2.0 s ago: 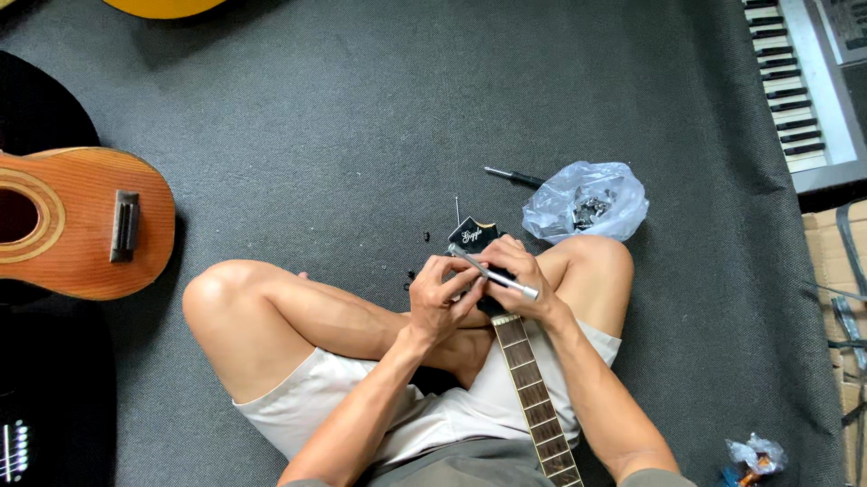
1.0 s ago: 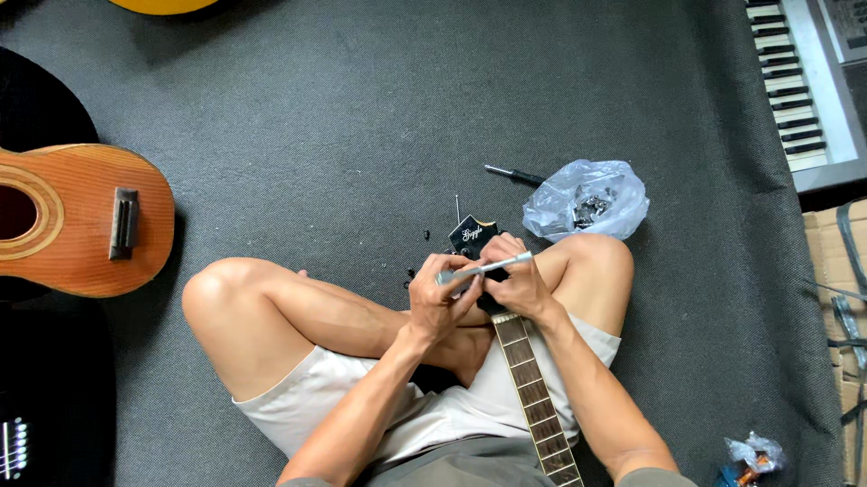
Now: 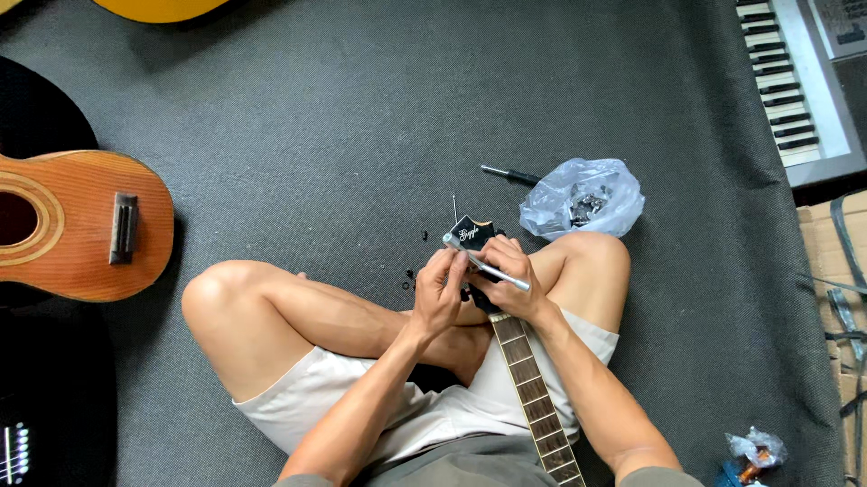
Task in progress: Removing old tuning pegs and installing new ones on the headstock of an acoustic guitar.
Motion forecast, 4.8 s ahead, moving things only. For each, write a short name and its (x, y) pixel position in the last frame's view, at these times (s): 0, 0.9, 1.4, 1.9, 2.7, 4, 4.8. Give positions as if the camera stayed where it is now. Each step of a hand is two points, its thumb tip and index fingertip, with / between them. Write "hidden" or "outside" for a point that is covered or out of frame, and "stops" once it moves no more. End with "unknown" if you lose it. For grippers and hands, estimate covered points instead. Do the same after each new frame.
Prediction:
silver T-handle socket wrench: (485, 265) (469, 268) (477, 273) (472, 280) (475, 270) stops
left hand: (462, 252)/(482, 255) (465, 252)/(476, 273) (450, 306)/(452, 274) (477, 307)/(461, 310) (455, 293)/(475, 286) (434, 259)/(440, 262) (444, 237)/(447, 237)
right hand: (463, 272)/(483, 274) (476, 255)/(474, 217) (493, 245)/(490, 258) (482, 251)/(483, 258) (492, 192)/(496, 233) (514, 238)/(519, 276) (506, 278)/(518, 306)

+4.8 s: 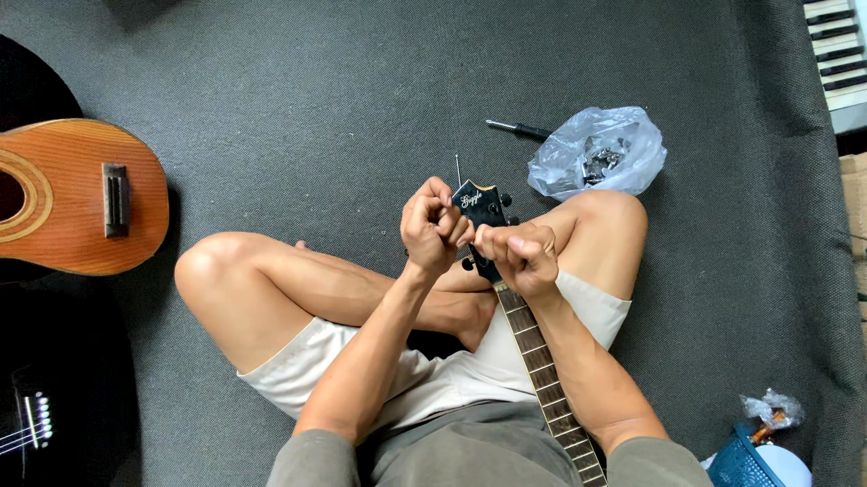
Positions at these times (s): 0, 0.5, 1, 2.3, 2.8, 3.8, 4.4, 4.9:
silver T-handle socket wrench: (473, 235) (478, 228) (473, 243) (472, 231) (468, 226) (536, 169) (503, 223) (482, 245)
left hand: (443, 201)/(446, 201) (452, 219)/(457, 229) (475, 286)/(493, 295) (452, 184)/(459, 195) (494, 169)/(500, 183) (447, 238)/(445, 230) (485, 241)/(487, 227) (469, 242)/(479, 227)
right hand: (508, 245)/(522, 273) (519, 207)/(536, 235) (480, 168)/(507, 204) (495, 244)/(512, 275) (446, 258)/(469, 284) (521, 167)/(522, 156) (508, 230)/(518, 227) (483, 245)/(484, 244)

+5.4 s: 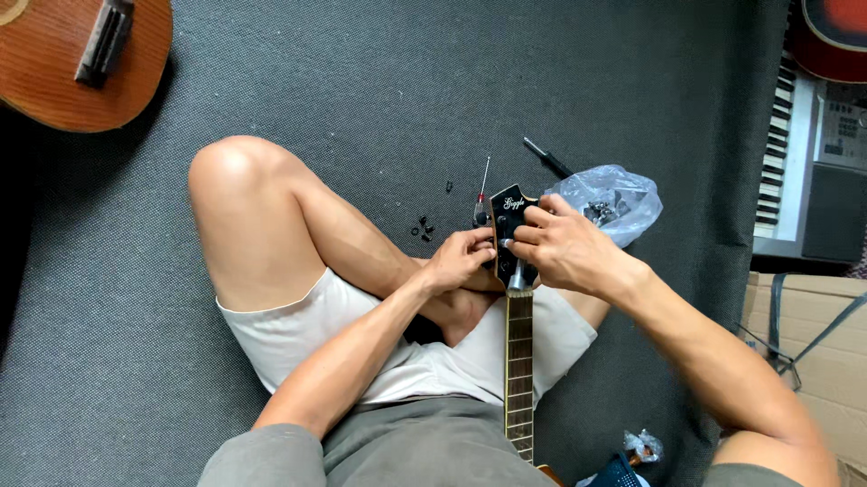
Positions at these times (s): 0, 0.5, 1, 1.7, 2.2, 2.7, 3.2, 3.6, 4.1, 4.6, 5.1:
silver T-handle socket wrench: (523, 253) (528, 250) (529, 245) (525, 243) (539, 241) (525, 250) (525, 243) (527, 247) (519, 248) (523, 241) (526, 252)
right hand: (528, 254)/(527, 253) (530, 254)/(522, 252) (504, 252)/(511, 251) (500, 244)/(509, 248) (509, 245)/(521, 244) (526, 249)/(527, 248) (515, 243)/(524, 246) (510, 249)/(518, 250) (506, 244)/(522, 251) (514, 252)/(525, 247) (523, 255)/(520, 250)

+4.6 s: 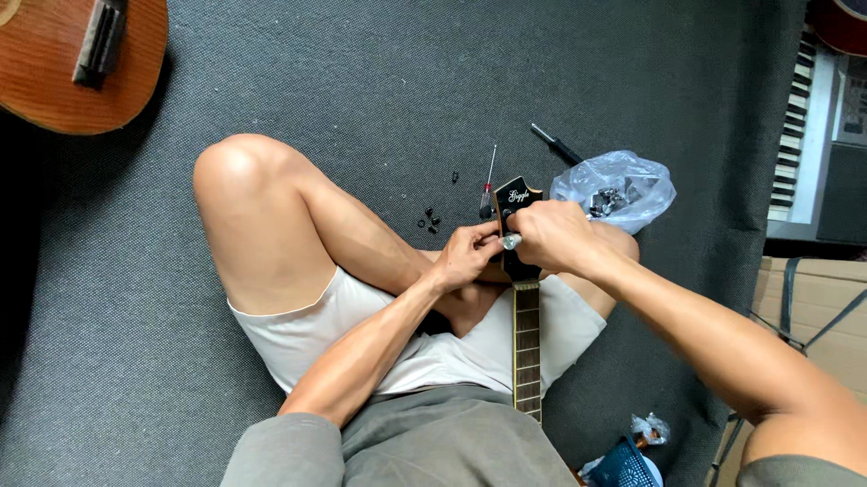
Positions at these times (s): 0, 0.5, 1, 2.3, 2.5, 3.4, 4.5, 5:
silver T-handle socket wrench: (530, 234) (533, 245) (529, 247) (572, 239) (552, 244) (602, 209) (609, 284) (576, 296)
small black tuner bushing nut: hidden hidden hidden hidden hidden hidden (486, 255) (506, 280)
left hand: (506, 241)/(515, 222) (505, 245)/(509, 225) (501, 247)/(508, 227) (504, 241)/(502, 232) (503, 241)/(504, 233) (449, 148)/(446, 143) (502, 256)/(508, 251) (516, 279)/(518, 270)
right hand: (521, 245)/(532, 240) (529, 248)/(527, 243) (521, 246)/(528, 245) (565, 244)/(560, 231) (549, 246)/(547, 241) (619, 197)/(600, 182) (562, 270)/(572, 258) (539, 285)/(543, 280)

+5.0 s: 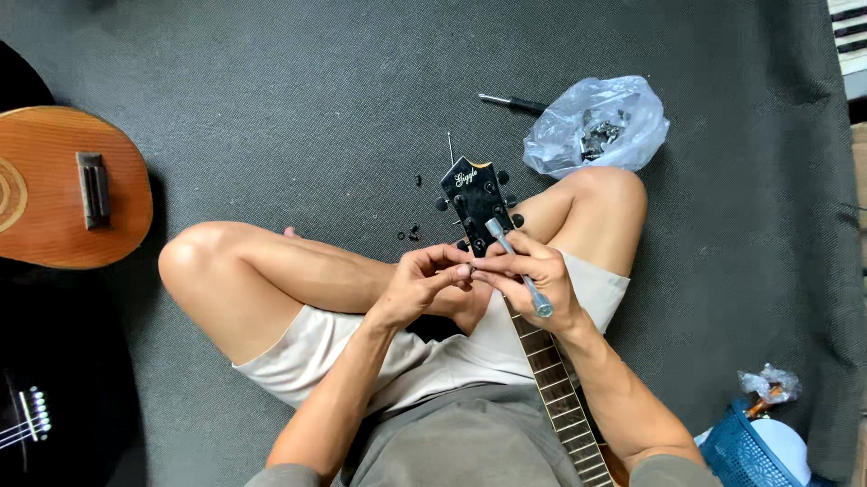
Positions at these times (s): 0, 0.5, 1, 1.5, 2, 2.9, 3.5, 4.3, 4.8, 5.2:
silver T-handle socket wrench: (519, 271) (510, 256) (500, 244) (552, 228) (515, 247) (471, 251) (472, 239) (483, 249) (483, 248) (489, 251)
small black tuner bushing nut: (470, 269) (479, 245) (480, 246) (480, 246) (480, 246) hidden hidden hidden hidden hidden
left hand: (468, 268)/(473, 257) (462, 247)/(463, 237) (469, 249)/(470, 239) (475, 246)/(461, 224) (472, 249)/(472, 235) (475, 251)/(476, 239) (483, 251)/(478, 239) (478, 251)/(470, 246) (481, 249)/(460, 215) (480, 249)/(463, 220)
right hand: (476, 270)/(475, 265) (487, 248)/(485, 244) (481, 240)/(481, 234) (527, 213)/(518, 204) (521, 243)/(519, 238) (476, 251)/(482, 253) (483, 245)/(485, 243) (482, 256)/(477, 240) (483, 253)/(478, 245) (481, 253)/(486, 249)

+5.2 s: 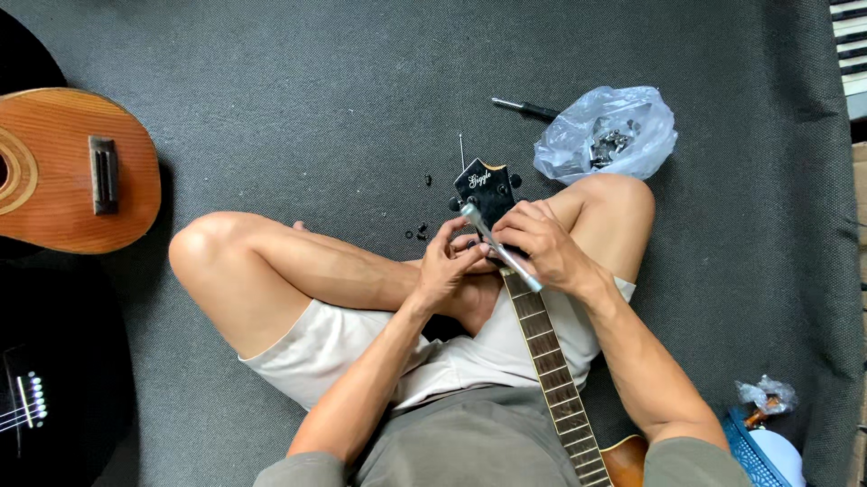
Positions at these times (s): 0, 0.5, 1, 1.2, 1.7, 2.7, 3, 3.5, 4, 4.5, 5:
silver T-handle socket wrench: (500, 249) (505, 249) (499, 248) (499, 250) (502, 248) (494, 231) (509, 245) (489, 256) (497, 247) (511, 236) (517, 264)
left hand: (488, 248)/(472, 218) (486, 246)/(473, 217) (481, 246)/(470, 219) (480, 248)/(468, 218) (482, 248)/(471, 218) (485, 246)/(472, 217) (487, 249)/(474, 219) (476, 244)/(469, 218) (476, 243)/(458, 209) (505, 251)/(505, 219) (511, 254)/(515, 259)

